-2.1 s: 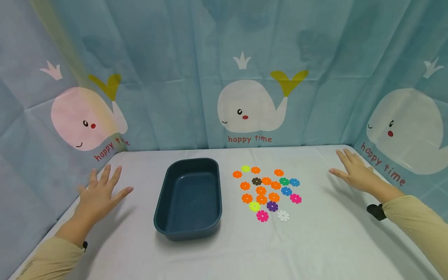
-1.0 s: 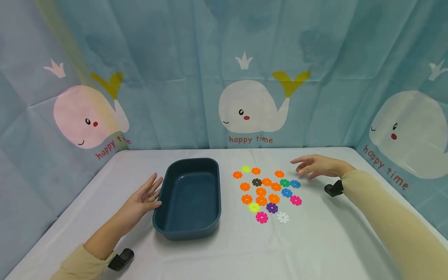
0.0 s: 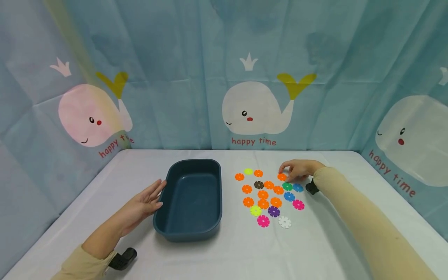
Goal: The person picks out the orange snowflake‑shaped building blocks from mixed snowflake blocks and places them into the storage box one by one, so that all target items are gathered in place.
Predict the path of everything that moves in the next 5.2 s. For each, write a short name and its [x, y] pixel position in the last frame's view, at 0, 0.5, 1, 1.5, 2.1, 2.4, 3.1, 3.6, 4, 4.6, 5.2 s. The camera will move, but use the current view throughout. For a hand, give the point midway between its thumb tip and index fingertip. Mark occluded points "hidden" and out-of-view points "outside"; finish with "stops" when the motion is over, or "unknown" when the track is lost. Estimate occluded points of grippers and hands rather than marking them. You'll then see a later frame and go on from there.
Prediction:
orange snowflake block: [282, 177] [282, 177] [284, 177] [284, 174] [272, 172] [265, 171] [244, 173] [228, 176] [214, 177] [199, 187] [188, 199]
right hand: [279, 179] [280, 179] [282, 178] [280, 176] [269, 172] [261, 169] [240, 171] [223, 174] [210, 175] [195, 184] [181, 197]

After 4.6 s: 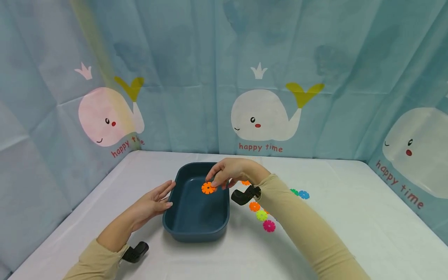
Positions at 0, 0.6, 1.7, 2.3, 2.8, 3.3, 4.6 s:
orange snowflake block: [209, 187] [196, 199] [183, 227] [186, 221] [183, 226] stops
right hand: [204, 185] [189, 197] [177, 224] [180, 217] [185, 209] [204, 191] [259, 170]

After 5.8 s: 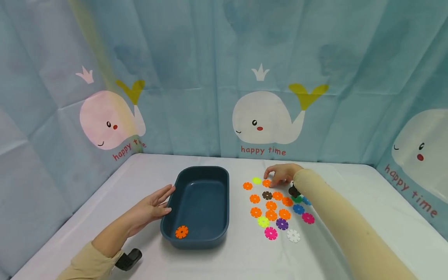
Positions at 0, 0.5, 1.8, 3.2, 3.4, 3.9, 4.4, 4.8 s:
orange snowflake block: [267, 183] [267, 183] [273, 179] [240, 178] [233, 181] [216, 186] [203, 189] [192, 195]
right hand: [263, 184] [265, 184] [270, 177] [237, 177] [230, 179] [213, 184] [200, 188] [188, 195]

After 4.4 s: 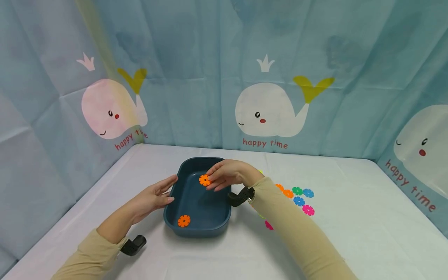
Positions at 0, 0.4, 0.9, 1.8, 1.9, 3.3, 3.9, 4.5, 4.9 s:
orange snowflake block: [205, 180] [194, 185] [188, 197] [186, 206] stops
right hand: [202, 179] [191, 185] [185, 195] [182, 200] [183, 197] [230, 172] [257, 176] [278, 182] [284, 193]

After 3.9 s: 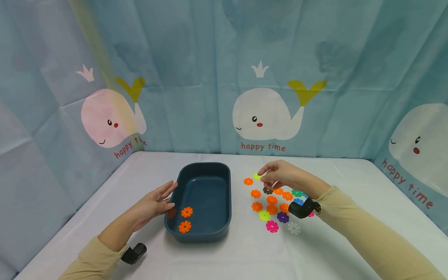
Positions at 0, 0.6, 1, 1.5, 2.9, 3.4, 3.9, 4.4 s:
orange snowflake block: [288, 196] [288, 196] [288, 196] [288, 196] [288, 194] [286, 186] [272, 176] [249, 168]
right hand: [256, 179] [277, 185] [283, 196] [283, 199] [286, 196] [284, 188] [267, 176] [246, 169]

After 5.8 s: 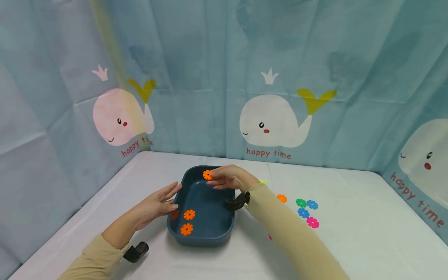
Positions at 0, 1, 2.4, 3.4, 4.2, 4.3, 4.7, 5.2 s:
orange snowflake block: [208, 175] [193, 201] stops
right hand: [204, 175] [189, 198] [232, 176] [272, 189] [278, 201] stops

